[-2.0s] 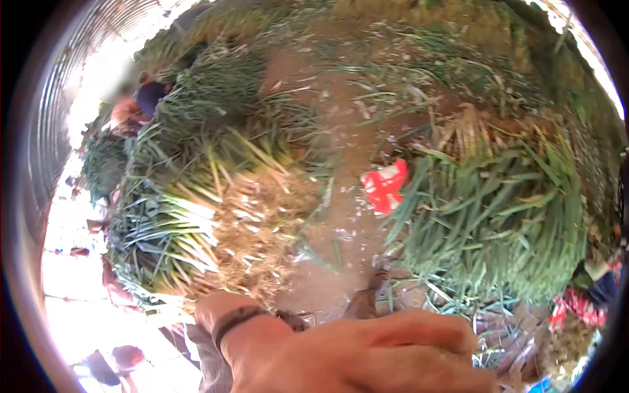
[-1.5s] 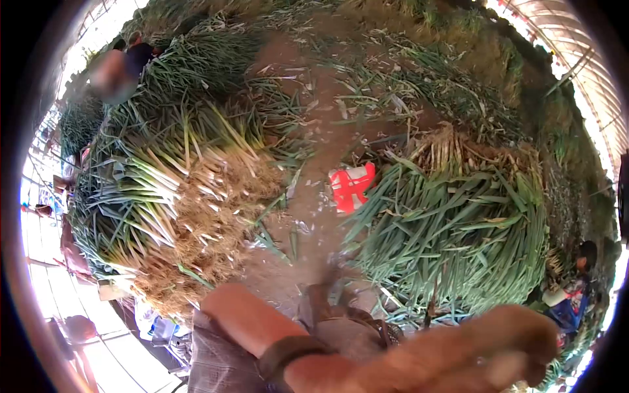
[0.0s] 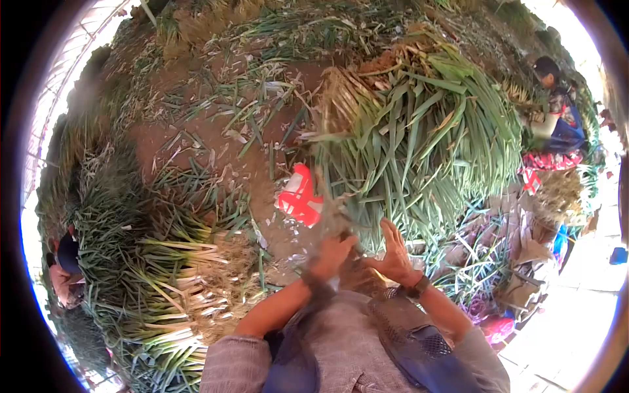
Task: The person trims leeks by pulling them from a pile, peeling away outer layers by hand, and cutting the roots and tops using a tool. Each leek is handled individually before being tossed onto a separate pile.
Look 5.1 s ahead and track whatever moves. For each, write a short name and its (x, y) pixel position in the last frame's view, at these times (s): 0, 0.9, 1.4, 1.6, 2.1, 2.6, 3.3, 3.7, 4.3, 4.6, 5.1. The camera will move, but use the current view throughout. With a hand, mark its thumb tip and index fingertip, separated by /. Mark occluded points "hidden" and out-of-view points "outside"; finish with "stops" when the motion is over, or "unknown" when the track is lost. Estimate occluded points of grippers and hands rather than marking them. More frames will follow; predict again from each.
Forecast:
small stool with red and white cushion: (300, 197) (300, 197) (302, 204) (306, 225) (274, 255) hidden hidden hidden (289, 225) stops
knife with black handle: hidden (354, 239) (339, 234) (339, 229) (349, 231) (355, 216) (344, 195) (322, 158) (319, 172) stops
left hand: (354, 236)/(355, 239) (300, 194)/(296, 188) (303, 194)/(302, 193) (301, 214)/(301, 214) (280, 248)/(279, 247) (310, 228)/(309, 229) (334, 195)/(341, 197) (324, 154)/(327, 155) (305, 162)/(307, 166) (308, 168)/(307, 166) (308, 153)/(310, 156)
right hand: (367, 256)/(381, 220) (351, 243)/(356, 239) (336, 240)/(343, 239) (338, 234)/(344, 231) (351, 234)/(354, 229) (353, 225)/(361, 218) (341, 207)/(348, 203) (321, 172)/(331, 157) (322, 182)/(328, 179) stops

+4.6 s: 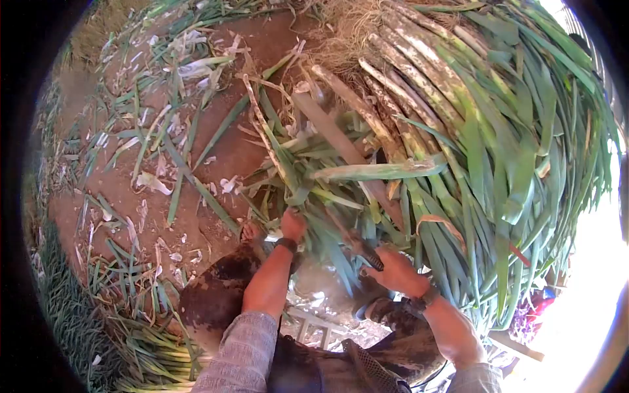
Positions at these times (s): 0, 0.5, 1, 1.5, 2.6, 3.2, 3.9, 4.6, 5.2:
knife with black handle: (357, 244) (359, 244) (364, 248) (361, 248) (415, 297) (417, 280) (429, 279) (428, 282) (422, 280)
leek with long green leaves: (292, 184) (292, 184) (296, 178) (293, 185) (365, 193) (384, 184) (386, 186) stops
left hand: (300, 210)/(297, 205) (296, 187)/(298, 188) (303, 182)/(299, 181) (299, 179)/(296, 181) (381, 166)/(374, 157) (385, 139)/(382, 140) (400, 151)/(384, 142) (404, 144)/(391, 139) (401, 143)/(386, 133)
right hand: (370, 267)/(378, 255) (369, 266)/(378, 252) (373, 270)/(379, 252) (373, 270)/(379, 253) (419, 314)/(434, 301) (423, 297)/(436, 283) (431, 302)/(443, 287) (432, 302)/(442, 286) (426, 300)/(437, 282)

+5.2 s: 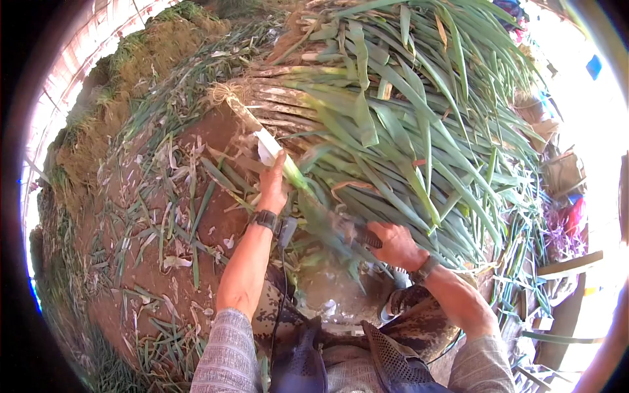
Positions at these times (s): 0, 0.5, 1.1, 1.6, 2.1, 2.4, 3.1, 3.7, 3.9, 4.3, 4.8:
knife with black handle: (354, 230) (359, 231) (347, 203) (348, 194) (342, 197) (338, 197) (341, 189) (345, 201) (337, 204) (335, 210) (350, 208)
leek with long green leaves: (296, 178) (296, 180) (312, 189) (314, 195) (311, 197) (310, 198) (312, 197) (304, 213) (297, 216) (289, 219) (191, 218)
left hand: (283, 151)/(281, 151) (281, 147)/(282, 151) (298, 154)/(306, 155) (300, 161)/(304, 166) (294, 164)/(290, 172) (298, 160)/(297, 162) (304, 164)/(305, 164) (278, 161)/(295, 167) (263, 165)/(294, 178) (256, 175)/(290, 194) (104, 194)/(129, 185)
right hand: (369, 245)/(370, 226) (374, 246)/(374, 227) (360, 219)/(363, 199) (357, 211)/(360, 191) (354, 217)/(356, 197) (352, 218)/(353, 196) (355, 209)/(356, 184) (360, 218)/(356, 196) (353, 220)/(354, 202) (351, 225)/(351, 207) (367, 228)/(369, 208)

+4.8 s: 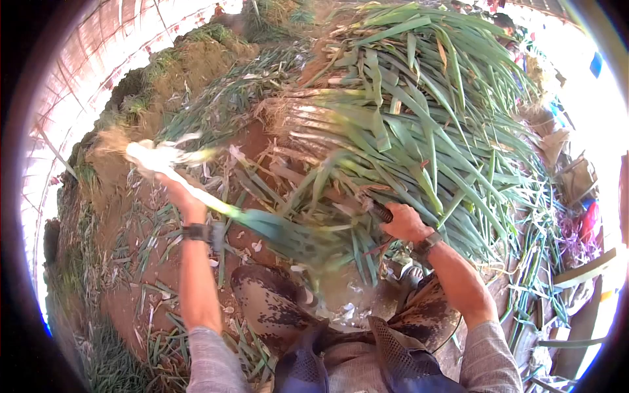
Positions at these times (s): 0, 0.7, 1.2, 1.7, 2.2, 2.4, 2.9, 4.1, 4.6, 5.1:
knife with black handle: (369, 205) (372, 208) (375, 192) (400, 214) (384, 219) (377, 213) (370, 218) (376, 216) (372, 224) (363, 220)
leek with long green leaves: (228, 210) (207, 273) stops
leek with long green leaves: hidden hidden (353, 187) (362, 207) (364, 211) (359, 209) (365, 219) (377, 228) (366, 226) (358, 235)
left hand: (157, 172)/(180, 170) (287, 184)/(287, 186) (326, 167)/(325, 172) (353, 200)/(355, 204) (350, 201)/(355, 202) (344, 197)/(347, 197) (348, 205)/(353, 207) (367, 221)/(369, 222) (358, 212)/(362, 213) (353, 217)/(353, 224)
right hand: (383, 222)/(385, 206) (386, 216)/(386, 205) (389, 204)/(383, 191) (415, 226)/(413, 215) (401, 228)/(399, 217) (392, 223)/(389, 212) (386, 226)/(385, 212) (390, 227)/(389, 216) (391, 232)/(387, 218) (381, 231)/(378, 216)

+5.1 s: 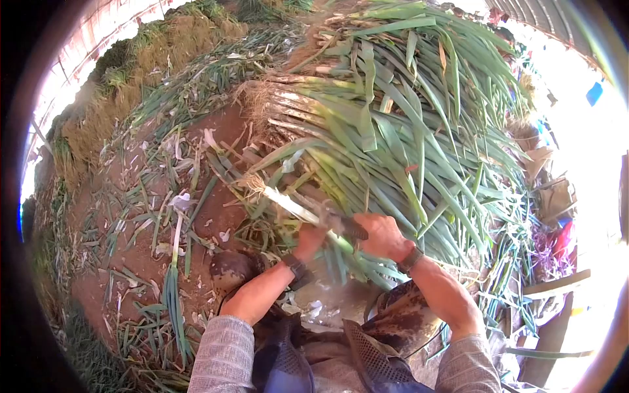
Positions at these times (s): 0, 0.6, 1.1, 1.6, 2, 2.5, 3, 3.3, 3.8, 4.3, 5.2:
knife with black handle: (340, 222) (335, 236) (330, 235) (324, 228) (323, 238) (311, 234) (311, 229) (344, 247) (238, 205) (255, 199) (285, 220)
leek with long green leaves: (332, 235) (323, 230) (318, 229) (316, 237) (313, 235) (311, 229) (298, 218) (214, 190) (239, 216) (257, 225) (251, 231)
left hand: (329, 217)/(328, 224) (320, 216)/(322, 221) (311, 214)/(315, 218) (303, 218)/(303, 224) (298, 221)/(301, 219) (292, 219)/(297, 219) (253, 192)/(259, 194) (184, 182)/(188, 182) (185, 191)/(208, 195) (196, 192)/(222, 203) (202, 187)/(208, 186)
right hand: (358, 236)/(356, 219) (358, 245)/(351, 228) (351, 244)/(346, 227) (344, 243)/(341, 224) (341, 252)/(335, 231) (325, 248)/(320, 226) (328, 242)/(322, 222) (368, 252)/(365, 240) (258, 213)/(250, 193) (274, 212)/(269, 189) (315, 232)/(303, 209)

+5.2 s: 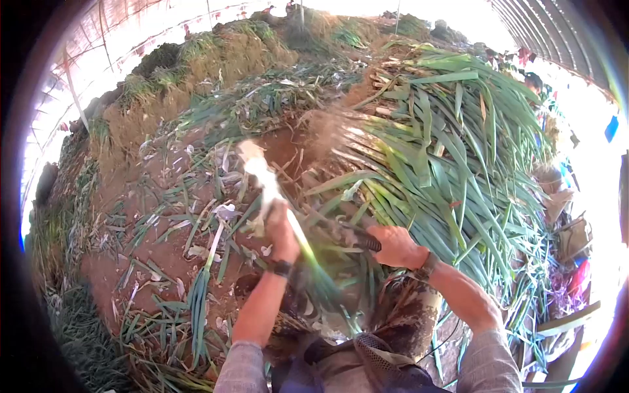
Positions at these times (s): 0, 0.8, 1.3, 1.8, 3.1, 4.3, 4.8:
knife with black handle: (352, 237) (406, 225) (408, 212) (412, 217) (396, 232) (395, 220) (411, 249)
leek with long green leaves: (305, 247) (212, 275) (225, 296) stops
leek with loose white skin: hidden (370, 193) (370, 193) (370, 193) (374, 203) (368, 201) (368, 205)
left hand: (278, 197)/(281, 197) (227, 221)/(220, 224) (337, 184)/(333, 184) (333, 162)/(338, 168) (370, 230)/(367, 237) (362, 215)/(366, 210) (304, 152)/(308, 155)
right hand: (377, 249)/(369, 229) (416, 240)/(419, 230) (412, 225)/(415, 217) (414, 228)/(416, 218) (412, 237)/(411, 229) (406, 231)/(404, 218) (422, 255)/(423, 244)

